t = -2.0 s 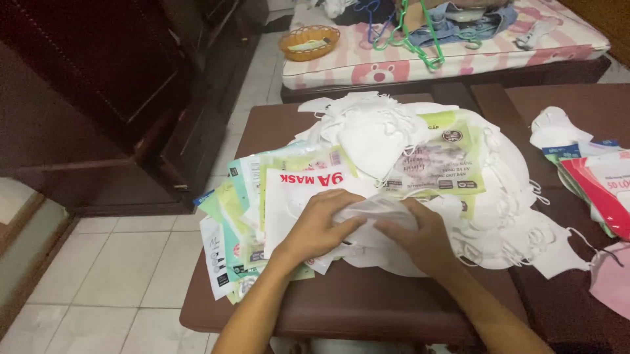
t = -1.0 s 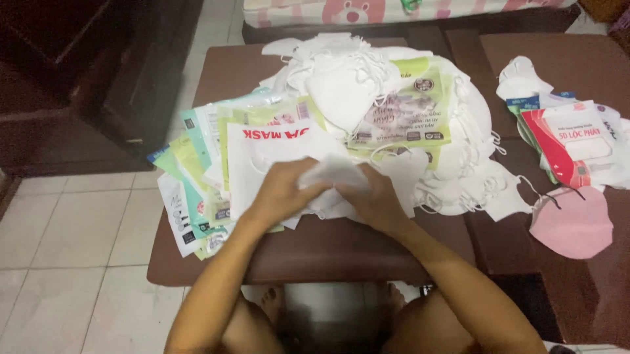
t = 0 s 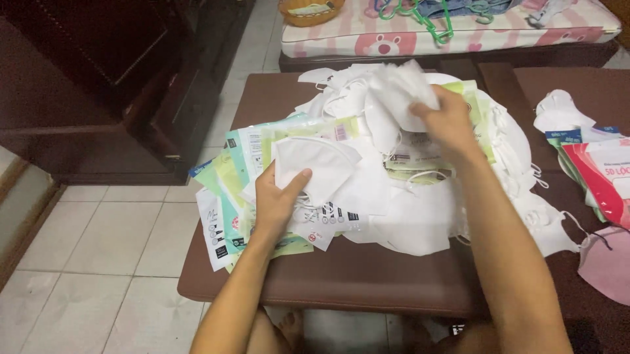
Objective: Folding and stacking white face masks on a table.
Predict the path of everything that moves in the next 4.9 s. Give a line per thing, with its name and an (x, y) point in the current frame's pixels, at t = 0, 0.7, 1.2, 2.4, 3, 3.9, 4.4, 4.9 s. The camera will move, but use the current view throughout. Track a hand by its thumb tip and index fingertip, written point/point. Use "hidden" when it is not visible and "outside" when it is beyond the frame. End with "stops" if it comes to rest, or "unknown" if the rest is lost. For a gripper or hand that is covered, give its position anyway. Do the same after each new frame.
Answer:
stack of white face masks: (315, 167) (324, 167) (319, 166) (317, 162) (330, 172) (368, 193) (358, 196) (370, 180)
bunch of white face masks: (402, 96) (438, 108) (434, 152) (488, 123) (386, 188) hidden hidden hidden
left hand: (313, 172)/(307, 172) (320, 172)/(312, 169) (317, 169)/(312, 163) (307, 167)/(302, 157) (346, 183)/(336, 171) (353, 189)/(360, 179) (331, 185)/(331, 169) (367, 208)/(370, 190)
right hand: (412, 109)/(414, 90) (461, 111)/(471, 100) (463, 149)/(456, 135) (501, 136)/(520, 125) (395, 173)/(403, 148) (401, 166)/(394, 154) (392, 176)/(402, 166) (397, 182)/(396, 148)

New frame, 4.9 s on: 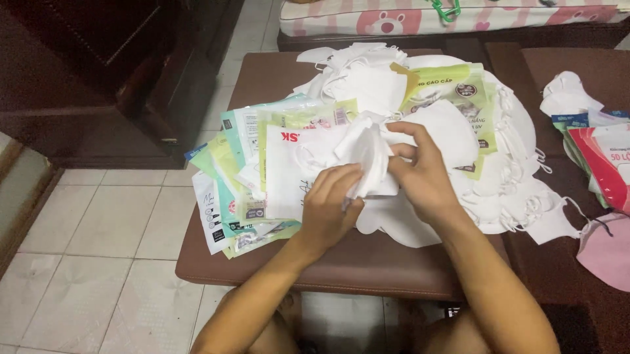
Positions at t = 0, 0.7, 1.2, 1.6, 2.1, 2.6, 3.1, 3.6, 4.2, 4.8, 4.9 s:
stack of white face masks: (364, 160) (393, 160) (386, 159) (383, 169) (382, 162) (349, 146) (358, 166) (355, 174) (365, 173) (376, 175) (376, 175)
left hand: (360, 189)/(363, 171) (388, 154)/(388, 126) (380, 156)/(340, 112) (371, 161)/(341, 123) (371, 174)/(370, 138) (344, 156)/(338, 147) (362, 186)/(360, 189) (369, 192)/(359, 182) (351, 187)/(357, 200) (376, 210)/(362, 190) (377, 209)/(362, 189)
right hand: (391, 162)/(392, 128) (393, 156)/(395, 133) (400, 147)/(420, 117) (386, 171)/(400, 140) (380, 172)/(388, 144) (353, 215)/(351, 178) (363, 209)/(369, 172) (383, 193)/(369, 180) (399, 182)/(389, 174) (366, 200)/(380, 166) (368, 206)/(385, 161)

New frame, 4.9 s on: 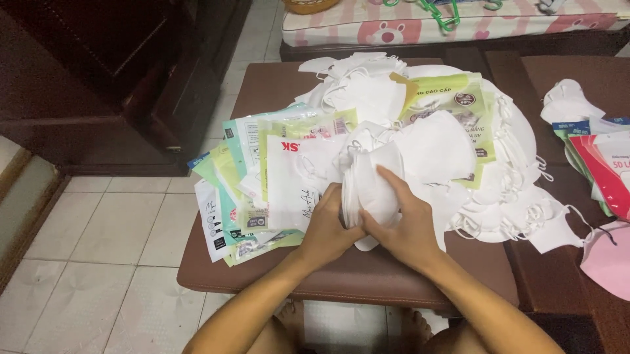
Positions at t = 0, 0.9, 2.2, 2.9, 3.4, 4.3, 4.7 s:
stack of white face masks: (372, 185) (366, 186) (357, 190) (369, 178) (303, 162) (373, 181) (372, 179)
left hand: (372, 219)/(358, 198) (335, 190)/(356, 197) (369, 206)/(353, 196) (356, 203)/(355, 196) (305, 175)/(307, 173) (384, 226)/(360, 198) (354, 197)/(355, 198)
right hand: (363, 215)/(381, 170) (389, 201)/(375, 192) (359, 231)/(364, 195) (390, 196)/(397, 181) (470, 152)/(464, 153) (387, 201)/(387, 165) (398, 190)/(403, 170)

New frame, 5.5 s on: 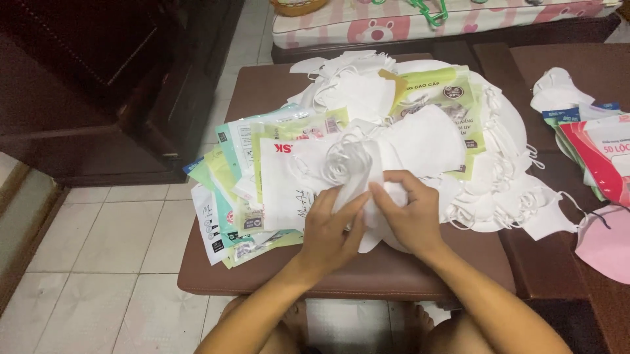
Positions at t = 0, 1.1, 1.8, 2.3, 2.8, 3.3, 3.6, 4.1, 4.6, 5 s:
stack of white face masks: (362, 177) (353, 179) (363, 180) (366, 179) (359, 180) (363, 181) (368, 187) (380, 192) (379, 189) (370, 183)
left hand: (361, 212)/(373, 195) (345, 183)/(348, 184) (344, 197)/(332, 158) (373, 207)/(345, 159) (346, 190)/(310, 152) (339, 183)/(341, 169) (336, 192)/(353, 181) (347, 225)/(369, 208) (344, 225)/(364, 214) (343, 196)/(358, 198)
right hand: (373, 188)/(377, 178) (372, 185)/(370, 184) (391, 180)/(397, 145) (359, 195)/(366, 179) (401, 183)/(385, 165) (381, 185)/(374, 173) (392, 195)/(379, 181) (407, 220)/(397, 198) (393, 219)/(388, 195) (355, 224)/(372, 170)

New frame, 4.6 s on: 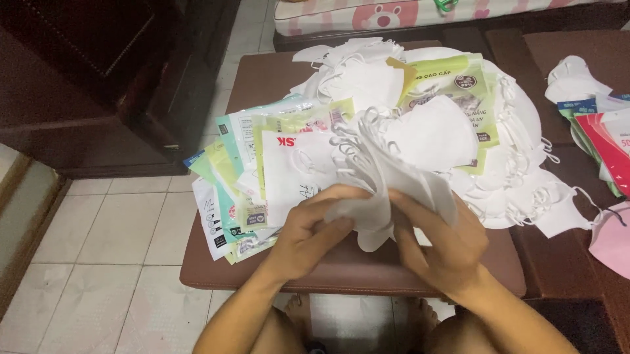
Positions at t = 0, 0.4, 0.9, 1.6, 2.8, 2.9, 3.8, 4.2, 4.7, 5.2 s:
stack of white face masks: (386, 187) (376, 180) (378, 179) (373, 182) (365, 185) (365, 185) (346, 226) (361, 189) (361, 182) (361, 191)
left hand: (350, 225)/(370, 213) (348, 194)/(364, 195) (353, 194)/(370, 201) (345, 189)/(366, 182) (335, 184)/(362, 181) (334, 183)/(362, 181) (344, 224)/(344, 186) (364, 206)/(345, 177) (364, 203)/(342, 173) (353, 198)/(337, 173)
right hand: (401, 218)/(395, 194) (360, 223)/(379, 166) (370, 214)/(379, 167) (365, 214)/(379, 171) (391, 205)/(389, 158) (399, 200)/(399, 156) (393, 222)/(377, 162) (364, 191)/(384, 150) (352, 200)/(371, 176) (372, 198)/(407, 152)

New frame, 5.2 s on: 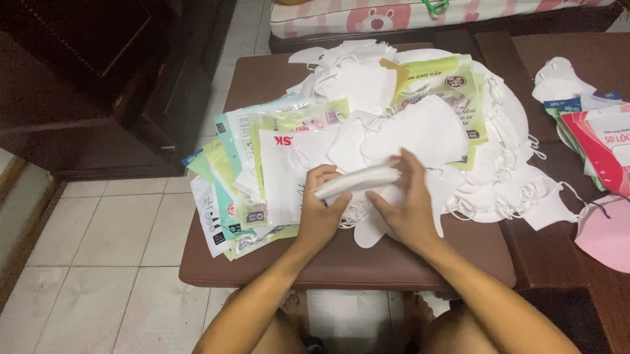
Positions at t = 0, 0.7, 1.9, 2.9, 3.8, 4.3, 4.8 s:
stack of white face masks: (357, 187) (363, 191) (317, 179) (310, 179) (348, 209) (347, 199) (347, 180)
single white face mask: hidden hidden (443, 95) (410, 94) hidden hidden hidden
left hand: (350, 194)/(333, 170) (361, 206)/(350, 185) (317, 186)/(314, 169) (308, 179)/(307, 163) (355, 211)/(344, 196) (353, 207)/(343, 183) (359, 204)/(339, 184)
right hand: (368, 193)/(402, 148) (372, 196)/(377, 187) (476, 96)/(490, 99) (454, 153)/(421, 100) (354, 191)/(371, 174) (364, 201)/(363, 180) (350, 209)/(354, 192)

